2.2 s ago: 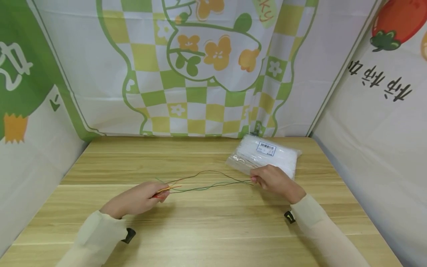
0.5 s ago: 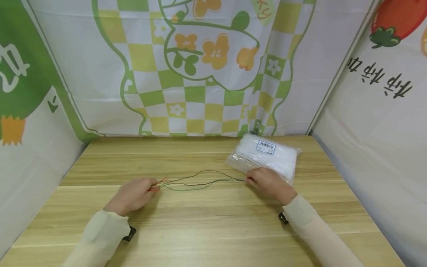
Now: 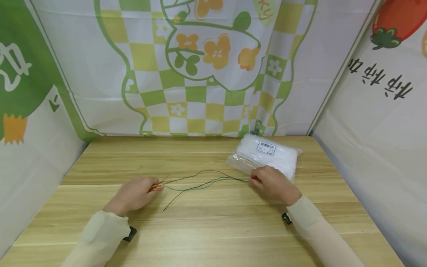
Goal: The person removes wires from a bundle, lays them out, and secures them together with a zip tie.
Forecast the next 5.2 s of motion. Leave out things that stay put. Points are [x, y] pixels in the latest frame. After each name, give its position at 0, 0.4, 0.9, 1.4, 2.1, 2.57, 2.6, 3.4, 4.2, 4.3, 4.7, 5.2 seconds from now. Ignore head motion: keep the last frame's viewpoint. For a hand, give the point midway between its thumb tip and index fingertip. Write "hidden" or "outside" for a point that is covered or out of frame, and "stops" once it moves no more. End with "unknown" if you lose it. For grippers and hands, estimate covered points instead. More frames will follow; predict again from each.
bundle of colored wires: [157, 187] [164, 187] [177, 187] [191, 189] [203, 193] [209, 196] [209, 195] [201, 197] [176, 194] [174, 193] [163, 192] [156, 190]
red wire: hidden hidden hidden hidden hidden [213, 193] [213, 193] [209, 192] [202, 188] [202, 188] [206, 186] [206, 186]
left hand: [155, 190] [163, 190] [173, 191] [185, 192] [197, 194] [202, 198] [202, 198] [196, 200] [176, 196] [173, 196] [165, 196] [155, 194]
right hand: [245, 182] [242, 181] [236, 183] [230, 184] [219, 185] [215, 190] [215, 190] [220, 191] [242, 181] [243, 181] [248, 180] [251, 180]

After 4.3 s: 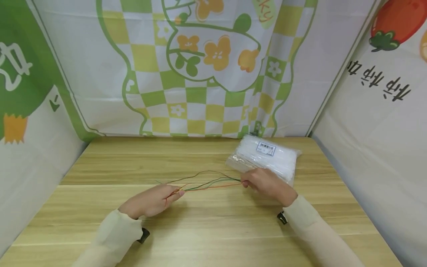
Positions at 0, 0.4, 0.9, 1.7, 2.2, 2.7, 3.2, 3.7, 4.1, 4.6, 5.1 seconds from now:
bundle of colored wires: [173, 194] [163, 193] [156, 190] [157, 194] [161, 192] [164, 192] [160, 190] [170, 191] [182, 190] [195, 190] [205, 191]
left hand: [173, 196] [164, 197] [155, 195] [160, 194] [157, 195] [160, 196] [156, 194] [165, 193] [175, 192] [187, 193] [196, 193]
right hand: [243, 182] [248, 181] [250, 181] [253, 180] [249, 180] [239, 181] [240, 181] [237, 182] [232, 184] [221, 186] [212, 189]

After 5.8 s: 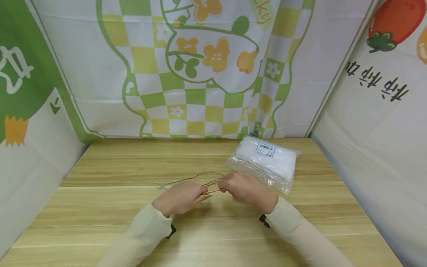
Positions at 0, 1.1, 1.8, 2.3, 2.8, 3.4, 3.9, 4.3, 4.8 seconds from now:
bundle of colored wires: [205, 195] [167, 190] [154, 192] [186, 196] [199, 202] [179, 196] [168, 193] [165, 192] [160, 187]
red wire: [211, 192] [201, 185] [219, 183] [220, 185] [222, 185] [215, 188] [209, 187] [207, 188] [205, 187]
left hand: [199, 197] [172, 190] [155, 195] [181, 193] [194, 200] [176, 196] [170, 194] [167, 194] [162, 188]
right hand: [222, 187] [241, 180] [258, 179] [255, 182] [250, 183] [250, 182] [245, 183] [243, 185] [241, 185]

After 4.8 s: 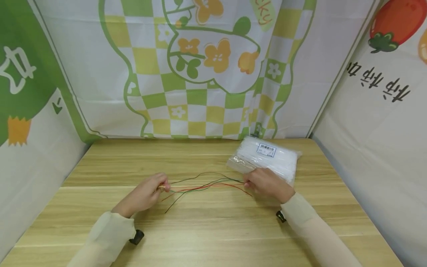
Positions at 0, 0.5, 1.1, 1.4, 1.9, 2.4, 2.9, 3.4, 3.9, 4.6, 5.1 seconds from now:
bundle of colored wires: [161, 187] [167, 190] [163, 189] [160, 187] [170, 191] [185, 188] [199, 187] [208, 190] [206, 190] [187, 192] [173, 192]
yellow wire: hidden hidden hidden hidden hidden hidden hidden [212, 190] [211, 192] [204, 188] [204, 186]
left hand: [163, 188] [165, 193] [160, 191] [156, 190] [164, 193] [180, 190] [193, 190] [202, 192] [199, 192] [190, 193] [175, 195]
right hand: [242, 185] [237, 184] [236, 186] [237, 186] [237, 184] [226, 186] [215, 191] [209, 192] [214, 192] [237, 178] [243, 178]

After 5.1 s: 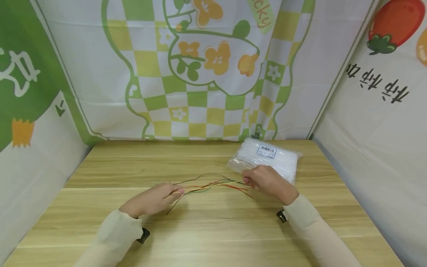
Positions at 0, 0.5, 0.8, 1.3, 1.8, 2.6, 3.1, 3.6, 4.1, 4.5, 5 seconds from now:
bundle of colored wires: [174, 193] [168, 197] [162, 196] [164, 196] [165, 195] [166, 191] [166, 191] [178, 189] [189, 189] [199, 187] [208, 189]
left hand: [176, 196] [171, 197] [165, 198] [163, 197] [159, 194] [161, 194] [162, 192] [172, 191] [183, 191] [190, 190] [201, 190]
right hand: [243, 179] [244, 179] [251, 178] [247, 181] [242, 182] [235, 184] [238, 180] [238, 179] [230, 184] [226, 186] [216, 189]

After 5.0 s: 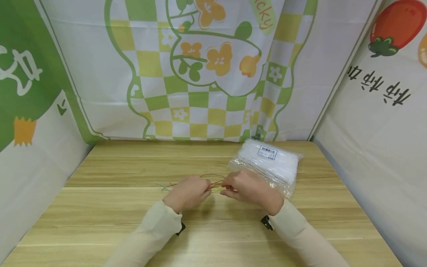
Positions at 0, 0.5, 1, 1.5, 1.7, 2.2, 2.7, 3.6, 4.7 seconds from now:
bundle of colored wires: [209, 189] [213, 189] [212, 189] [200, 190] [196, 191] [184, 194] [176, 193] [171, 193] [170, 191]
yellow wire: hidden [218, 187] [217, 187] [212, 187] stops
left hand: [201, 191] [207, 191] [206, 192] [197, 194] [192, 193] [183, 197] [176, 194] [177, 189] [169, 193]
right hand: [217, 190] [217, 188] [216, 187] [237, 179] [243, 177] [250, 177] [248, 178] [250, 179] [244, 181]

